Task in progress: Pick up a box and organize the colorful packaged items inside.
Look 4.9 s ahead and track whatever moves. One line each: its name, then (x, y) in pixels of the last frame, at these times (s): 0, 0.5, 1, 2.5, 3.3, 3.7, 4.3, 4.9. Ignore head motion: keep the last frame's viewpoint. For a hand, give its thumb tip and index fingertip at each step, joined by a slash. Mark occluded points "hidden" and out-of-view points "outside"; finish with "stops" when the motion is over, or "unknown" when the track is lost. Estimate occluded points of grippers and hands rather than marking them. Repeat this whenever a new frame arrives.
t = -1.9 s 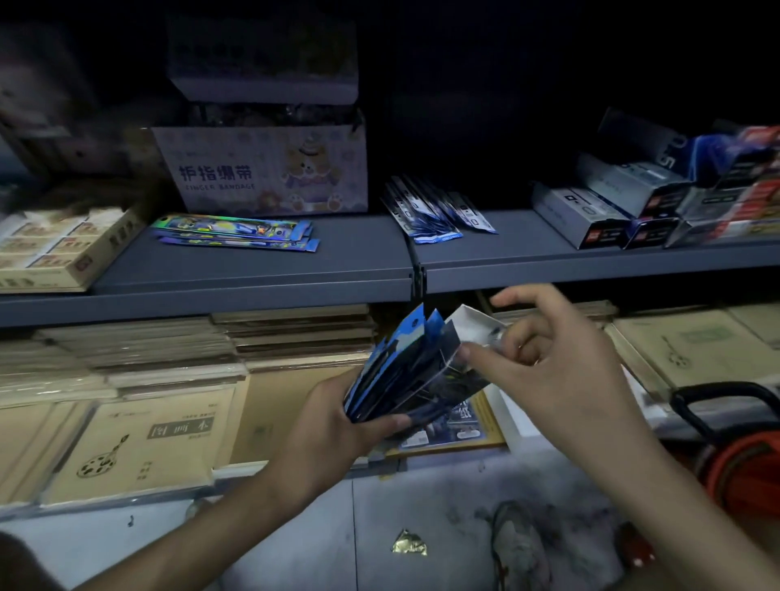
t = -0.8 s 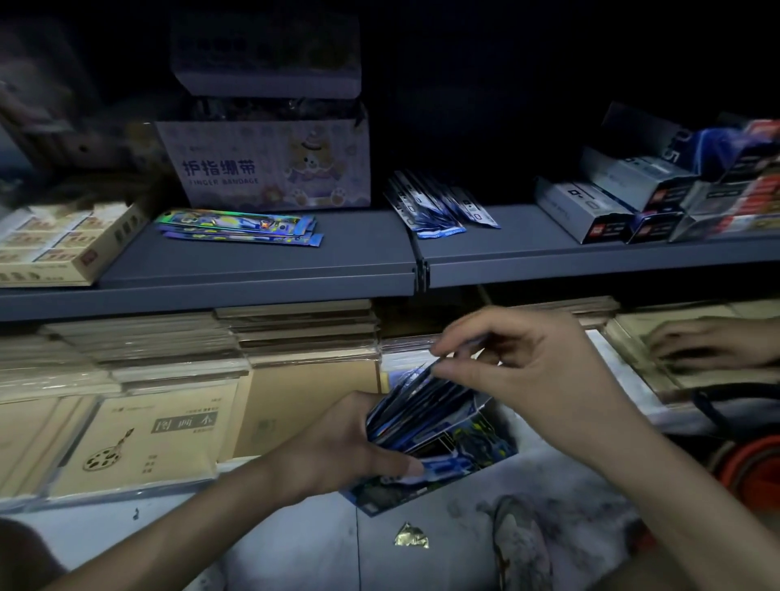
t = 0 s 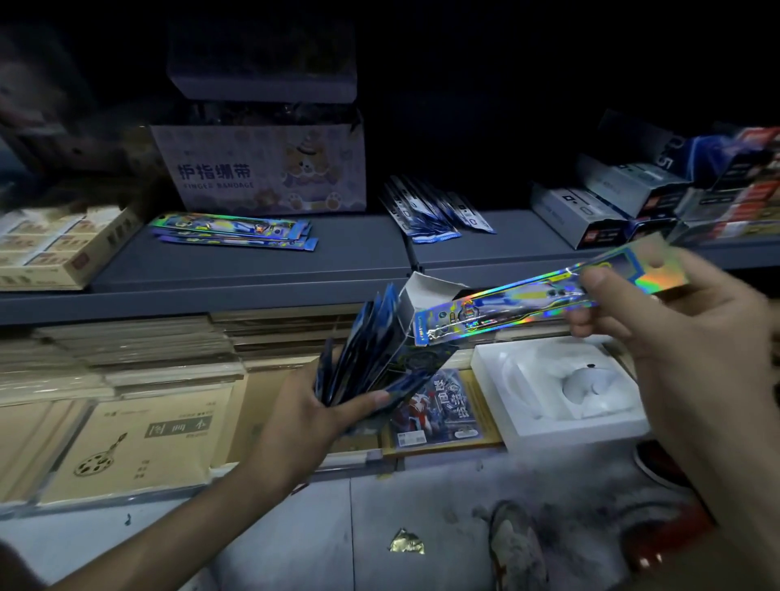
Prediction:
small open cardboard box: (408, 351) (423, 355) (439, 366) (131, 321) (149, 315) (235, 291) (366, 310) (399, 324)
bunch of blue pen packets: (360, 351) (371, 355) (390, 366) (65, 333) (84, 323) (179, 295) (316, 306) (352, 321)
holographic blue pen packet: (548, 296) (552, 297) (481, 341) hidden hidden hidden hidden hidden
holographic blue pen packet: (230, 225) (230, 225) (230, 225) (212, 218) (249, 189) (336, 229) (479, 237) (496, 255)
left hand: (384, 398)/(378, 375) (384, 397)/(378, 357) (397, 401)/(386, 365) (118, 376)/(106, 364) (137, 363)/(125, 357) (223, 340)/(209, 324) (346, 353)/(335, 335) (377, 370)/(368, 350)
right hand: (586, 268)/(606, 275) (585, 272)/(601, 276) (469, 348)/(502, 340) (251, 224)/(254, 214) (311, 209)/(308, 213) (392, 242)/(378, 232) (475, 291)/(467, 262) (510, 271)/(500, 267)

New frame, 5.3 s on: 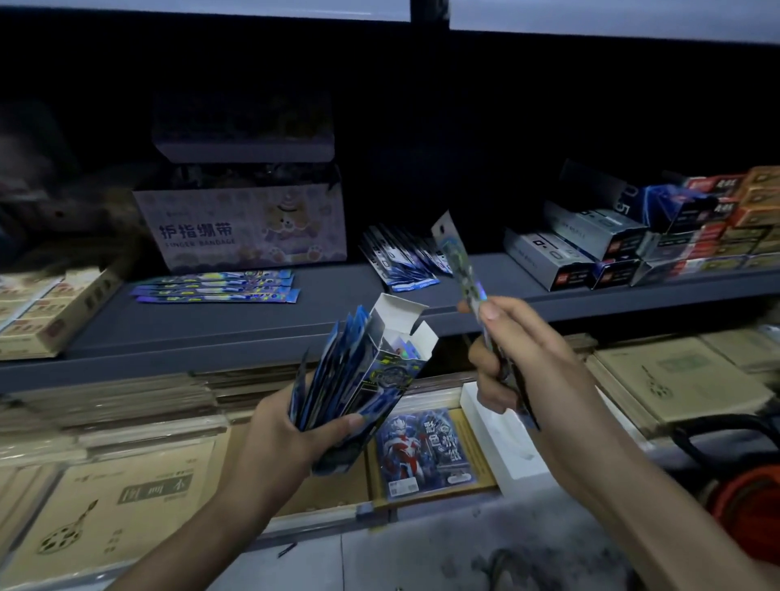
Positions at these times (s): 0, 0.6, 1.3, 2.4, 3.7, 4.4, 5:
small open cardboard box: (380, 375) (383, 385) (391, 386) (403, 396) (186, 379) (159, 367) (168, 369)
bunch of blue pen packets: (331, 372) (336, 381) (339, 385) (352, 398) (116, 397) (93, 377) (113, 381)
holographic blue pen packet: (484, 317) (514, 299) (525, 312) (433, 379) hidden hidden hidden
left hand: (359, 420)/(349, 398) (364, 429)/(353, 405) (370, 431)/(361, 414) (368, 446)/(364, 412) (166, 443)/(150, 441) (140, 419)/(130, 410) (154, 419)/(139, 409)
right hand: (483, 308)/(459, 311) (514, 299)/(504, 322) (507, 312)/(517, 336) (445, 352)/(456, 375) (260, 274)/(254, 257) (262, 273)/(260, 271) (135, 269)/(112, 278)

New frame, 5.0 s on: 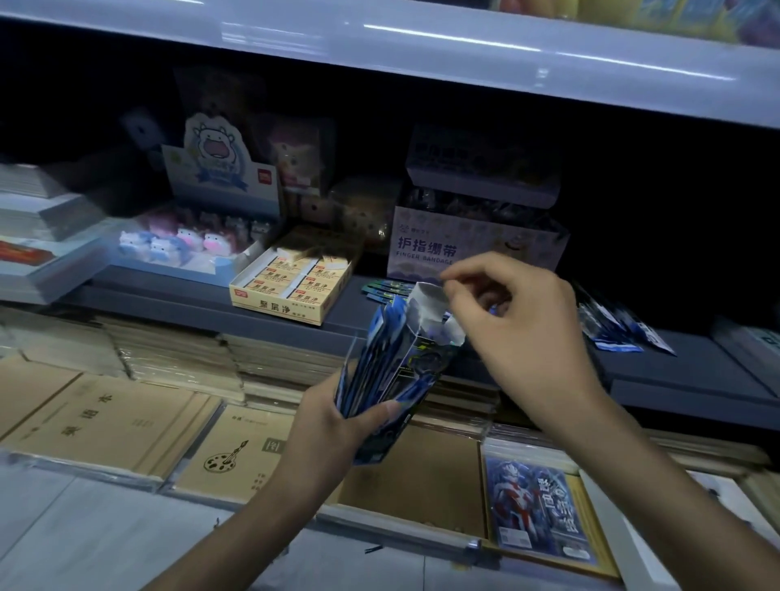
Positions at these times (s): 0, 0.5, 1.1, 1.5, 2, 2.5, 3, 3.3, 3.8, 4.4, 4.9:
small open cardboard box: (414, 366) (413, 381) (466, 385) (511, 426) (565, 416) (586, 435) (597, 462) (596, 459) (619, 470) (595, 484) (592, 487)
bunch of blue pen packets: (372, 362) (379, 370) (416, 378) (473, 396) (517, 401) (531, 421) (545, 440) (544, 440) (567, 449) (558, 460) (555, 454)
holographic blue pen packet: hidden (407, 348) (463, 358) (580, 371) (729, 419) outside (745, 442) (700, 437) (677, 451) hidden hidden
holographic blue pen packet: hidden hidden hidden hidden hidden hidden hidden hidden hidden (583, 465) (645, 468)
left hand: (395, 404)/(388, 393) (393, 407)/(391, 371) (424, 422)/(425, 403) (490, 445)/(488, 426) (549, 453)/(534, 463) (560, 476)/(548, 449) (554, 485)/(549, 443) (557, 495)/(556, 461) (575, 503)/(583, 470) (558, 495)/(571, 449) (566, 492)/(570, 445)
right hand: (454, 285)/(442, 289) (431, 339)/(430, 356) (522, 323)/(518, 349) (605, 343)/(598, 384) outside outside (697, 437)/(723, 452) (723, 426)/(749, 449) (667, 444)/(685, 486) (663, 473)/(682, 506) (675, 456)/(680, 454)

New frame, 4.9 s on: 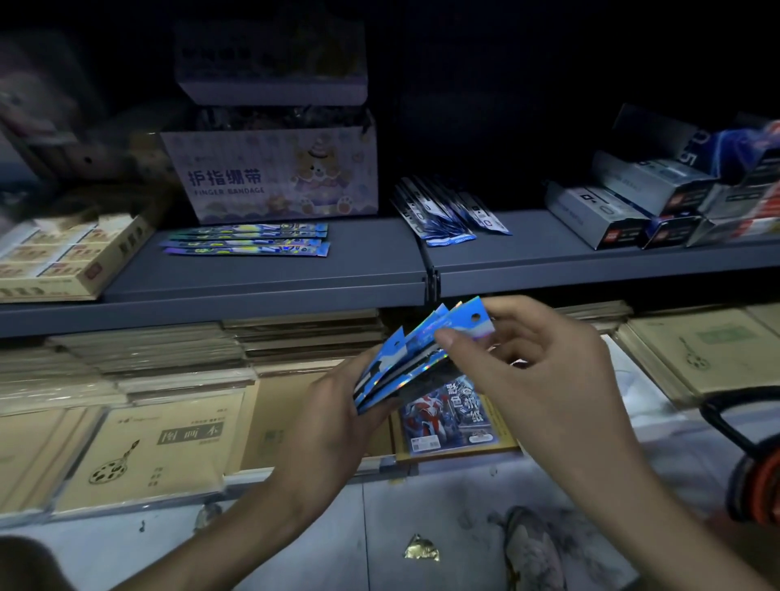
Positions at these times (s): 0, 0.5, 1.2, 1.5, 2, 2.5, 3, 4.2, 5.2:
small open cardboard box: (427, 384) (428, 381) (418, 407) (430, 406) (424, 356) (438, 356) (446, 360) (451, 356) (428, 364)
bunch of blue pen packets: (390, 363) (395, 351) (390, 372) (391, 375) (373, 355) (385, 354) (394, 352) (398, 344) (375, 360)
holographic blue pen packet: (427, 353) (443, 349) (433, 353) (434, 344) (598, 267) (577, 284) (497, 326) (477, 334) hidden
left hand: (404, 396)/(403, 350) (407, 396)/(399, 375) (414, 415)/(406, 401) (415, 414)/(410, 395) (399, 400)/(398, 382) (405, 399)/(404, 367) (416, 404)/(414, 374) (415, 395)/(409, 359) (384, 393)/(385, 348)
right hand: (449, 333)/(459, 330) (484, 322)/(464, 286) (424, 363)/(445, 334) (433, 332)/(465, 326) (611, 235)/(601, 271) (576, 272)/(597, 285) (501, 310)/(518, 344) (479, 337)/(489, 352) (450, 310)/(456, 334)

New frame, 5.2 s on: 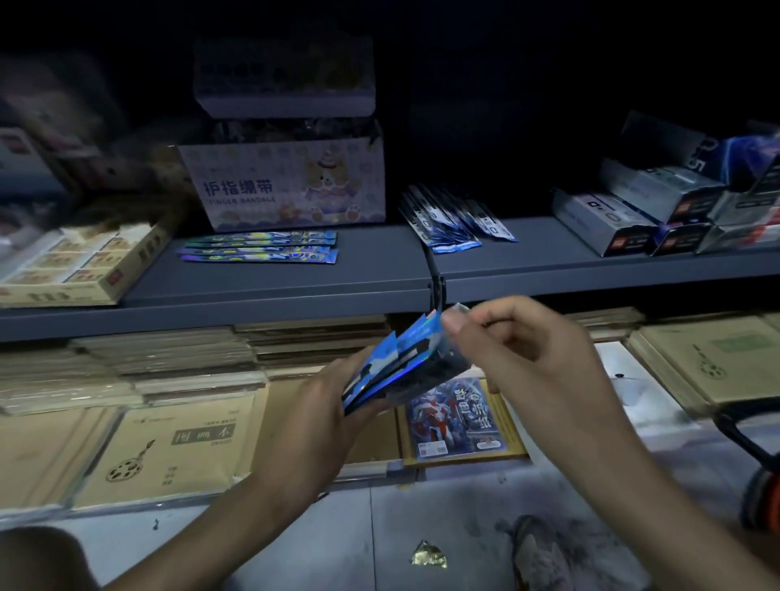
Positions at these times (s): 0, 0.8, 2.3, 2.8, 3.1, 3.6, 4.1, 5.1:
small open cardboard box: (433, 369) (400, 418) (433, 365) (441, 359) (449, 356) (453, 355) (456, 354) (447, 341)
bunch of blue pen packets: (380, 366) (386, 361) (389, 377) (397, 375) (401, 380) (407, 376) (412, 380) (408, 351)
holographic blue pen packet: (405, 357) (421, 365) (536, 313) (473, 333) (466, 341) hidden hidden hidden
holographic blue pen packet: hidden hidden hidden hidden hidden hidden (408, 408) (400, 394)
left hand: (389, 398)/(390, 354) (390, 412)/(395, 375) (394, 407)/(396, 351) (390, 410)/(399, 350) (386, 419)/(396, 361) (394, 415)/(402, 359) (403, 421)/(405, 358) (392, 410)/(395, 358)
right hand: (450, 318)/(457, 340) (396, 403)/(396, 363) (501, 322)/(524, 356) (464, 335)/(488, 372) (451, 342)/(473, 397) (460, 344)/(476, 407) (459, 353)/(466, 396) (411, 387)/(433, 419)

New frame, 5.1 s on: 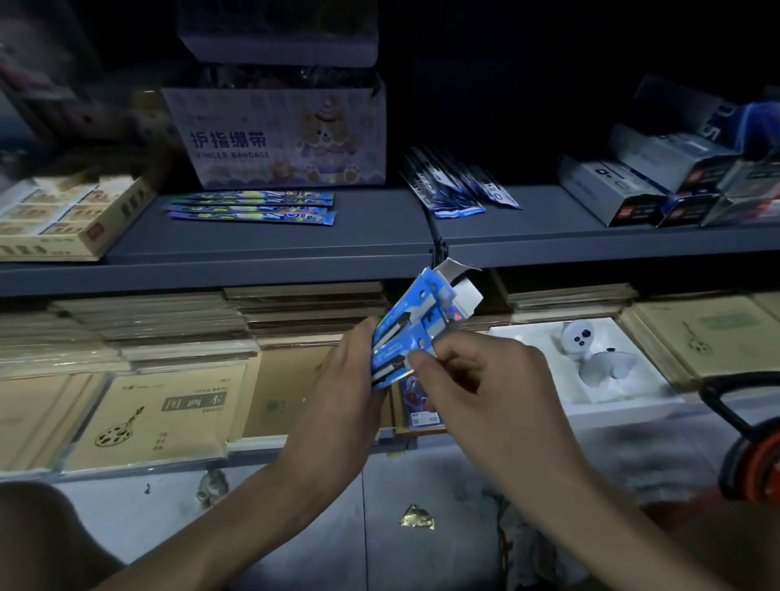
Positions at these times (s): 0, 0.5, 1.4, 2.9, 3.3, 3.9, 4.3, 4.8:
small open cardboard box: (448, 307) (430, 295) (411, 348) hidden hidden (431, 312) (434, 311) (456, 322)
bunch of blue pen packets: (408, 317) (393, 305) (380, 337) hidden hidden (387, 328) (389, 327) (408, 346)
holographic blue pen packet: (402, 357) (419, 335) (523, 270) hidden hidden (579, 253) (577, 260) (569, 270)
right hand: (413, 350)/(435, 383) (462, 321)/(469, 360) (516, 240)/(546, 276) unknown

